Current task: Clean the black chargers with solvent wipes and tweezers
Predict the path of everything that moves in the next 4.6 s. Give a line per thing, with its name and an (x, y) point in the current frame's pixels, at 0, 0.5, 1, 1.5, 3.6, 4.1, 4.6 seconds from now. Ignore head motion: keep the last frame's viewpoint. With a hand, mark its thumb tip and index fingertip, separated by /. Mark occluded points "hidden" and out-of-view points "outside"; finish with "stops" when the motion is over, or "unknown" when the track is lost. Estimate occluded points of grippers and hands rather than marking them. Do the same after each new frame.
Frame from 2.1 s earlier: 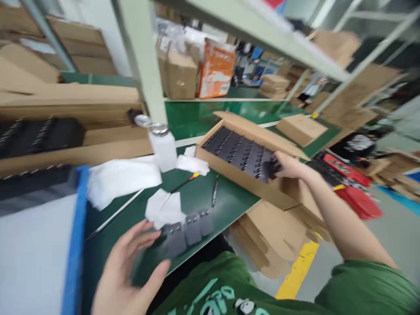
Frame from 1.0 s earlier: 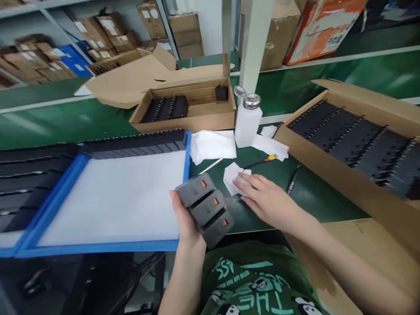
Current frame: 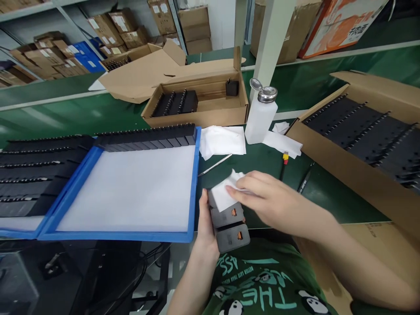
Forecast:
small bunch of black chargers: (228, 219) (229, 225) (224, 203) (215, 208) (252, 220) outside outside
white cleaning wipe: (227, 191) (247, 182) (228, 219) (255, 200) (255, 182) stops
left hand: (205, 187)/(233, 197) (205, 193)/(235, 205) (197, 190)/(228, 195) (185, 189)/(218, 194) unknown
right hand: (244, 195)/(226, 192) (258, 192)/(235, 195) (246, 233)/(234, 237) (261, 223)/(239, 219) (292, 275)/(299, 213) outside outside

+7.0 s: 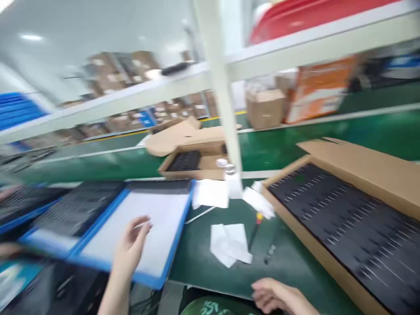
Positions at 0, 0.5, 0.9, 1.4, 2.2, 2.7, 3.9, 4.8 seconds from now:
row of black chargers: (175, 186) (175, 186) (171, 188) (167, 183) (219, 220) (222, 262) (217, 265) (213, 262)
white cleaning wipe: (230, 243) (230, 243) (230, 243) (230, 243) (230, 243) (230, 243) (257, 255) (227, 274)
left hand: (145, 218)/(144, 217) (160, 171)/(159, 167) (159, 188)/(159, 179) (167, 190)/(166, 181) (208, 239)/(205, 217) (212, 270)/(209, 249) (204, 271)/(203, 239) (197, 266)/(195, 236)

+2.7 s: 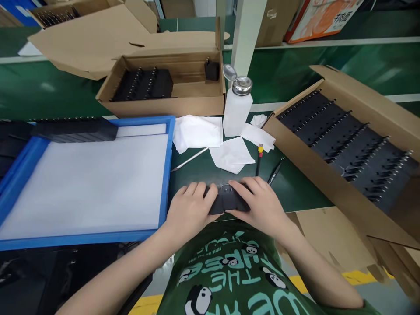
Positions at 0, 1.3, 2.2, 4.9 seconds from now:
white cleaning wipe: (231, 155) (271, 183) (234, 205) (221, 156)
black tweezers: (275, 171) (275, 171) (275, 171) (289, 212)
left hand: (218, 207)/(211, 191) (214, 211)/(208, 183) (204, 209)/(197, 181) (229, 201)/(222, 183)
right hand: (227, 207)/(227, 185) (269, 195)/(270, 209) (244, 225)/(228, 209) (268, 209)/(270, 199)

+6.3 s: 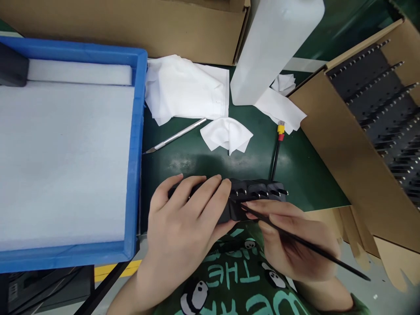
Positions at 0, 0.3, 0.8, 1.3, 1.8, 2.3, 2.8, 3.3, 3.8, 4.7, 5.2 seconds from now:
right hand: (259, 223)/(266, 217) (259, 223)/(267, 216) (261, 223)/(269, 216) (262, 221)/(269, 216) (259, 222)/(268, 216) (259, 223)/(272, 213) (259, 223)/(270, 216) (260, 222)/(269, 216) (259, 221)/(271, 214) (262, 221)/(277, 213) (261, 221)/(273, 214)

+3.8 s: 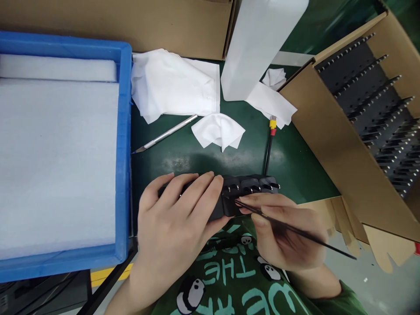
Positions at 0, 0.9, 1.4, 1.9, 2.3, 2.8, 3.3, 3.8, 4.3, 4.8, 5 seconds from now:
row of black chargers: (224, 195) (224, 195) (224, 195) (227, 198) (231, 197) (231, 197) (224, 201) (218, 205) (215, 205) (219, 205) (219, 205)
black tweezers: (295, 229) (296, 229) (296, 229) (351, 225) (367, 209) (353, 197) (345, 188) (281, 162) stops
white solvent bottle with metal cap: (260, 42) (260, 42) (260, 42) (260, 42) (260, 42) (260, 42) (260, 42) (260, 42) (260, 42) (260, 42) (250, 42)
left hand: (225, 200)/(219, 181) (224, 200)/(220, 180) (223, 200)/(219, 180) (229, 209)/(221, 195) (223, 211)/(221, 207) (217, 211)/(219, 205) (210, 224)/(202, 210) (182, 222)/(165, 171) (181, 217)/(173, 175) (182, 220)/(160, 172) (184, 226)/(159, 171)
right hand: (252, 215)/(261, 207) (254, 216)/(267, 207) (253, 216)/(263, 207) (322, 219)/(333, 210) (362, 212)/(383, 203) (343, 196)/(364, 191) (304, 176)/(316, 171) (288, 161)/(279, 139) (281, 119)/(273, 114) (255, 69)/(288, 16) (244, 67)/(253, 8)

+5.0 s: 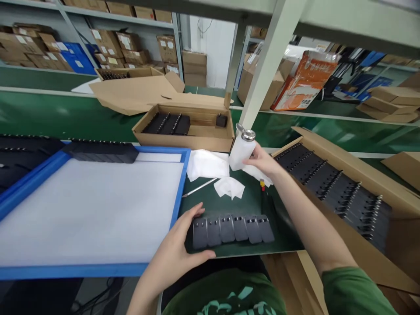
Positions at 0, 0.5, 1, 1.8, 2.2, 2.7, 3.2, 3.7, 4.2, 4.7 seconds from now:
white cleaning wipe: (229, 187) (229, 187) (233, 181) (231, 193) (271, 179) (259, 165) (253, 159) (255, 159) (265, 157) (276, 194)
white solvent bottle with metal cap: (241, 151) (247, 155) (260, 158) (243, 170) (241, 169) (247, 140) (257, 135) (256, 131) (249, 141) (242, 151)
left hand: (209, 246)/(200, 204) (205, 224)/(207, 204) (233, 175)/(228, 175) (242, 188)/(237, 196) (245, 181)/(235, 160) (237, 157)/(244, 140) (245, 154)/(246, 138) (250, 152)/(245, 130) (250, 159)/(243, 138) (241, 167)/(232, 141)
right hand: (239, 160)/(241, 142) (240, 162)/(246, 147) (253, 166)/(261, 149) (253, 183)/(257, 162) (284, 172)/(278, 172) (266, 164)/(266, 156) (263, 149)/(257, 150) (264, 145)/(259, 146) (270, 155)/(270, 149) (278, 215)/(276, 194)

